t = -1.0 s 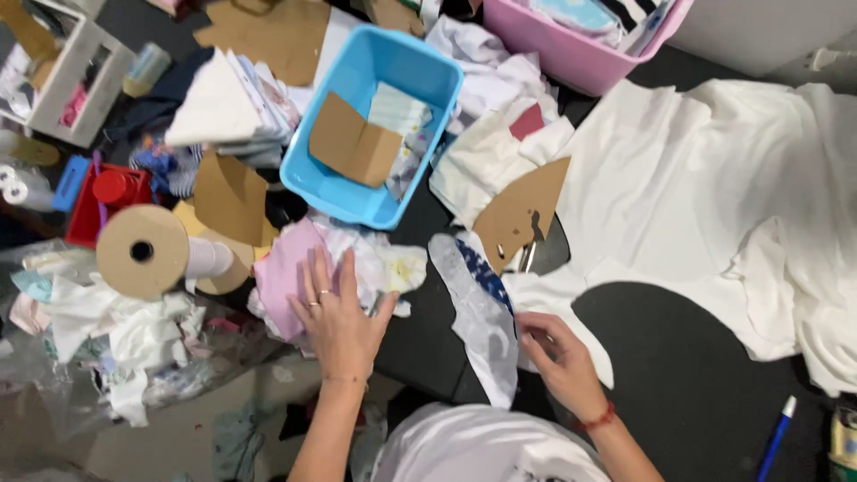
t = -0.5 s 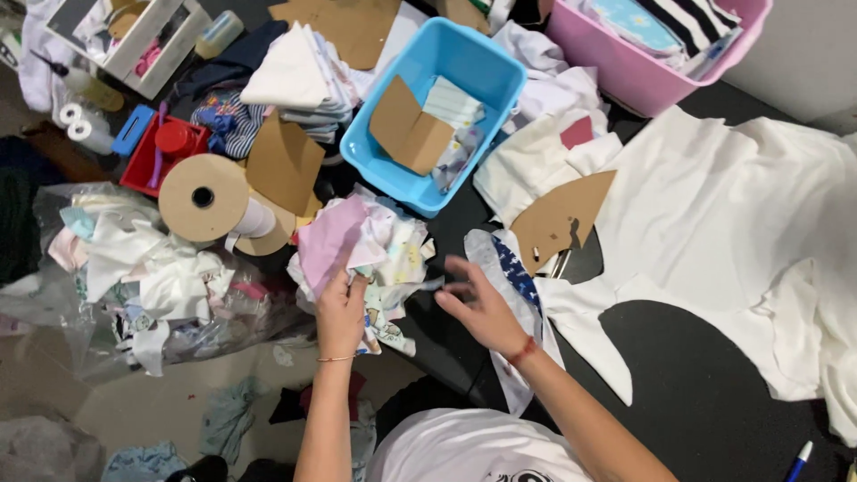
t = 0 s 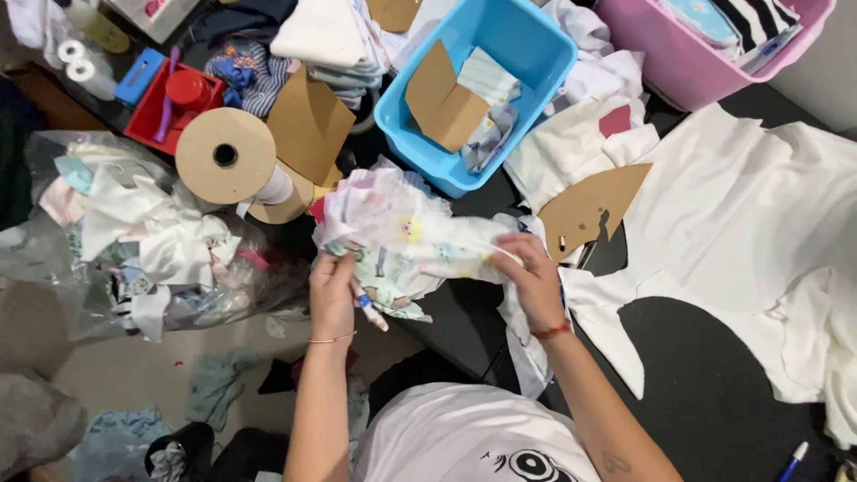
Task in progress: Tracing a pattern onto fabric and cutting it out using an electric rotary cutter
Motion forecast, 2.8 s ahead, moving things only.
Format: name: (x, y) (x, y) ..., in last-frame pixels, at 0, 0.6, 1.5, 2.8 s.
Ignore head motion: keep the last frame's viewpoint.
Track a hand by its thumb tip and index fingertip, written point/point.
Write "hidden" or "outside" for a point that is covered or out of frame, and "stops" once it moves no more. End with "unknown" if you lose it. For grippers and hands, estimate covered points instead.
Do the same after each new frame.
bunch of pink and pastel fabric scraps: (359, 221) (312, 190) (319, 192) (295, 198)
white fabric piece with yellow pastel print: (453, 246) (513, 262) (553, 293) (461, 278)
pale fabric scrap with blue spots: hidden (424, 271) (424, 271) (395, 281)
left hand: (350, 256)/(353, 255) (300, 219)/(295, 206) (305, 225)/(307, 210) (278, 223)/(277, 207)
right hand: (489, 254)/(490, 257) (580, 268)/(574, 266) (604, 290)/(602, 295) (417, 298)/(420, 295)

